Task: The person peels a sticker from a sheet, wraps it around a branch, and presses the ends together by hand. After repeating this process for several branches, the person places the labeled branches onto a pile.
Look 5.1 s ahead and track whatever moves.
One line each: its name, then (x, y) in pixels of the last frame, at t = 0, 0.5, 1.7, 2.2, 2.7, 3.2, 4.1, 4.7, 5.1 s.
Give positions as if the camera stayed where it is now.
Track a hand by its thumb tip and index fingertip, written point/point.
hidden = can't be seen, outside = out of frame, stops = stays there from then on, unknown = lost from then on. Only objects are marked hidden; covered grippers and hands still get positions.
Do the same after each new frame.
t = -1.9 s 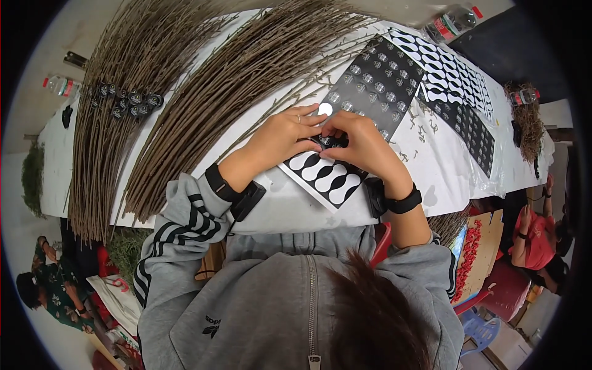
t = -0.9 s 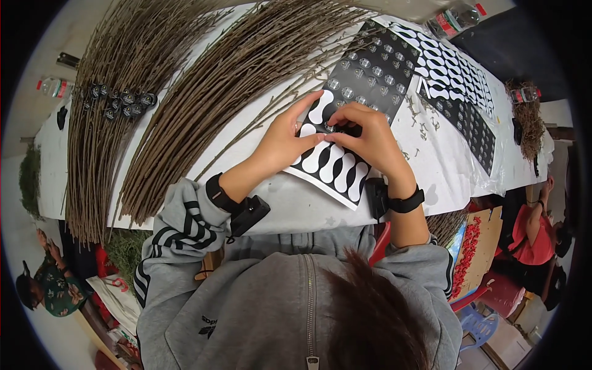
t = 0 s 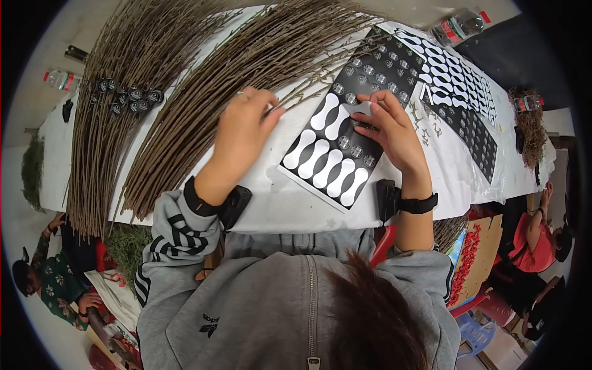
black round-ended sticker label: (359, 109) (377, 91) (300, 77) (292, 82) (298, 87) (309, 93) stops
thin brown branch: (279, 105) (277, 97) (294, 98) (289, 93) (293, 98) (295, 105) (296, 115) stops
left hand: (281, 117)/(280, 99) (265, 111)/(273, 98) (277, 69)/(288, 72) (280, 70)/(278, 68) (292, 77)/(291, 77) (297, 80)/(304, 82) (294, 86)/(305, 87) stops
right hand: (374, 103)/(369, 103) (398, 84)/(385, 76) (316, 83)/(322, 72) (311, 92)/(311, 86) (339, 102)/(320, 96) (329, 104)/(319, 98) (321, 87)/(320, 81) unknown

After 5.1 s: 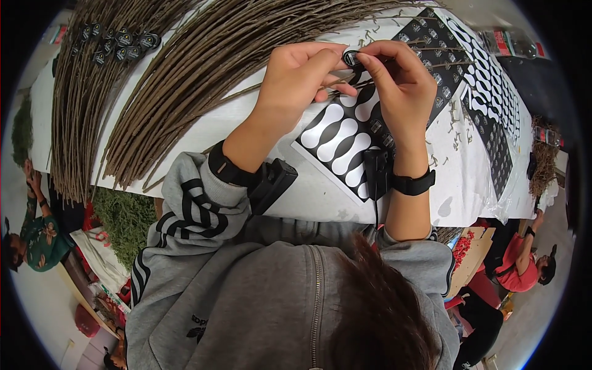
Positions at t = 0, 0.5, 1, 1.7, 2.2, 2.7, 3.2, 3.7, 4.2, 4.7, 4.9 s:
black round-ended sticker label: (352, 59) (350, 59) (351, 58) (354, 62) (360, 53) (360, 58) (359, 58) (344, 44) (82, 37) hidden hidden
thin brown branch: (328, 82) (329, 82) (329, 82) (334, 84) (337, 60) (347, 50) (350, 54) (306, 31) (75, 43) hidden hidden
thin brown branch: hidden hidden hidden hidden (340, 64) (350, 57) (359, 56) (318, 66) (299, 73) (334, 64) (334, 64)
left hand: (333, 52)/(344, 50) (334, 53)/(346, 51) (333, 53)/(346, 51) (342, 56)/(352, 56) (330, 51)/(331, 23) (332, 56)/(332, 44) (341, 65)/(346, 55) (282, 43)/(277, 26) (73, 36)/(67, 34) (66, 44)/(63, 32) (135, 15)/outside
right hand: (365, 58)/(366, 51) (364, 58)/(365, 52) (363, 56)/(364, 49) (366, 54)/(363, 46) (416, 50)/(398, 53) (365, 56)/(356, 75) (368, 54)/(357, 66) (371, 63)/(357, 67) (364, 59)/(357, 52) (412, 51)/(408, 41) (419, 71)/(419, 61)

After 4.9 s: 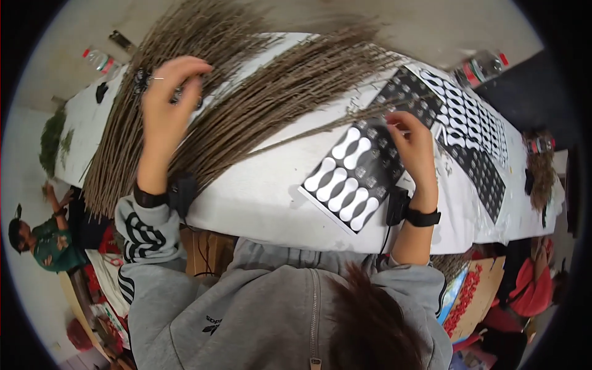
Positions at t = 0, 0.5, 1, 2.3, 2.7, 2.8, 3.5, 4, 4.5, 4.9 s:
thin brown branch: (310, 132) (310, 132) (310, 132) (310, 132) (310, 132) (310, 132) (335, 121) (363, 133) (381, 131) (360, 112)
black round-ended sticker label: hidden (367, 178) (365, 174) (367, 167) (388, 156) (391, 155) (448, 110) (416, 80) (416, 78) (385, 95)
left hand: (197, 84)/(206, 68) (350, 185)/(359, 164) (351, 179)/(358, 163) (358, 170)/(367, 122) (343, 171)/(354, 138) (326, 145)/(333, 121) (333, 127)/(340, 109) (345, 136)/(354, 125) (355, 132)/(365, 124) (348, 124)/(353, 115)
right hand: (392, 124)/(392, 116) (368, 186)/(370, 171) (362, 180)/(367, 167) (378, 172)/(378, 168) (397, 157)/(393, 155) (404, 155)/(400, 151) (470, 122)/(466, 112) (428, 97)/(431, 87) (424, 97)/(430, 85) (389, 98)/(389, 91)

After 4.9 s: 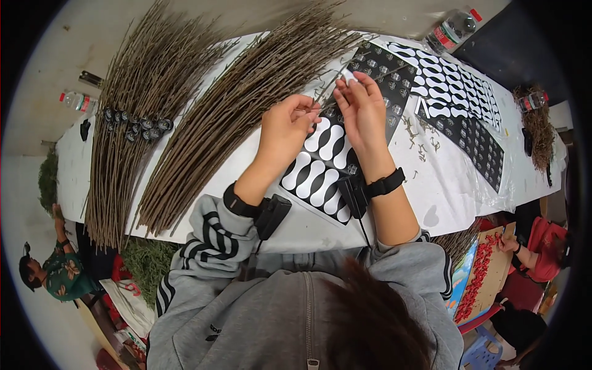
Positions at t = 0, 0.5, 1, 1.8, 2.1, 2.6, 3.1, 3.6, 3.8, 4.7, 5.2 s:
thin brown branch: (315, 103) (301, 118) (295, 118) (304, 130) (306, 129) (305, 130) (303, 134) stops
black round-ended sticker label: (348, 78) (308, 97) (301, 101) (319, 119) (319, 118) (319, 114) stops
left hand: (314, 116)/(318, 106) (293, 97)/(301, 94) (289, 94)/(294, 96) (305, 103)/(312, 106) (305, 106)/(314, 108) (302, 106)/(312, 107) (301, 109)/(312, 110) (299, 106)/(314, 114) stops
right hand: (352, 80)/(352, 72) (323, 104)/(326, 94) (318, 111)/(320, 100) (339, 117)/(327, 112) (335, 113)/(328, 109) (330, 106)/(329, 103) stops

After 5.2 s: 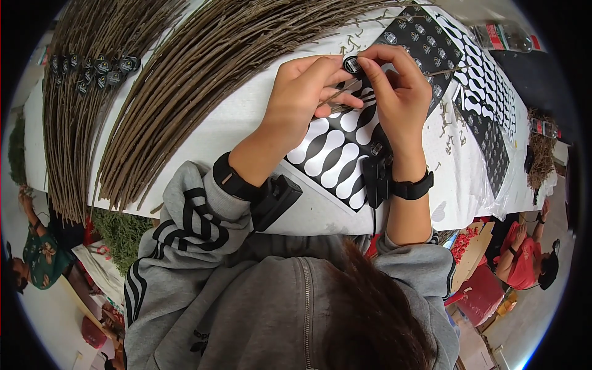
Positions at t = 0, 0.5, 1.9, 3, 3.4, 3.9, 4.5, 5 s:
thin brown branch: (333, 95) (333, 96) (334, 97) (345, 109) (345, 108) (336, 59) (349, 57) (345, 55)
black round-ended sticker label: (352, 66) (352, 66) (353, 67) (356, 67) (354, 65) (366, 65) (356, 58) (362, 67)
left hand: (338, 57)/(349, 71) (338, 56)/(349, 70) (340, 58)/(353, 70) (358, 82)/(355, 70) (357, 81)/(355, 68) (341, 69)/(342, 32) (335, 67)/(344, 46) (334, 61)/(348, 37)

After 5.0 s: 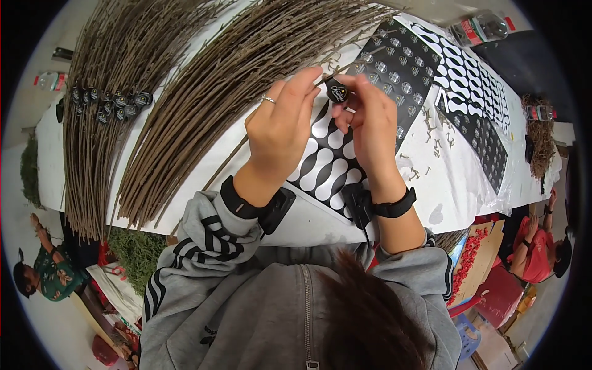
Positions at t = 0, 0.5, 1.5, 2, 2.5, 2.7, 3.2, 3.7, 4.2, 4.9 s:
thin brown branch: (321, 82) (176, 94) (77, 103) (77, 104) hidden hidden hidden hidden hidden hidden
black round-ended sticker label: (337, 91) (209, 101) (87, 91) (84, 90) hidden hidden hidden hidden hidden hidden
black round-ended sticker label: hidden hidden hidden hidden hidden hidden (394, 126) (372, 157) (368, 159) (401, 123)
left hand: (312, 89)/(318, 68) (162, 103)/(137, 85) (82, 102)/(74, 97) (81, 107)/(78, 100) (81, 103)/(76, 99) (81, 104)/(76, 99) (90, 95)/(87, 82) (352, 169)/(361, 145) (356, 163)/(358, 146) (353, 167)/(368, 124)
right hand: (357, 79)/(334, 81) (385, 72)/(363, 66) (370, 71)/(355, 66) (371, 70)/(356, 65) (395, 66)/(382, 58) (427, 76)/(416, 66) (392, 137)/(395, 116) (370, 176)/(377, 154) (371, 166)/(373, 155) (418, 121)/(411, 115)

